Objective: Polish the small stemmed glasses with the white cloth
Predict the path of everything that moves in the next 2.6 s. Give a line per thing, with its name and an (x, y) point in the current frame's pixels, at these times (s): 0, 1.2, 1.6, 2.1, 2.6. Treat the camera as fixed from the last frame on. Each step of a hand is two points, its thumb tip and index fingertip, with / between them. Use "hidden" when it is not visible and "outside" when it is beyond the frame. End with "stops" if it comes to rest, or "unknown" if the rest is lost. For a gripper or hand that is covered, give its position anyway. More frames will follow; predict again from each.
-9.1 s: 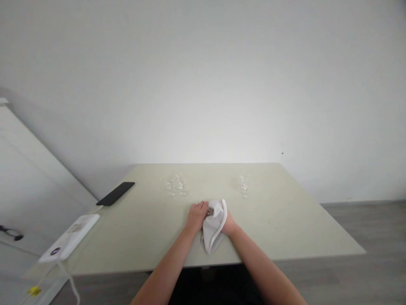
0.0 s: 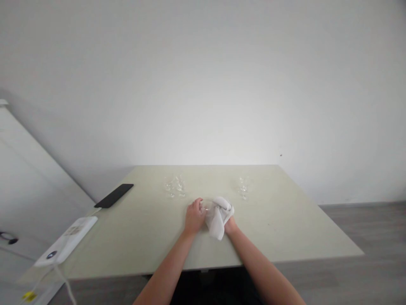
left hand: (204, 207)/(203, 201) (215, 217)/(211, 203) (206, 209)/(208, 201) (202, 205)/(205, 199) (203, 206)/(206, 200)

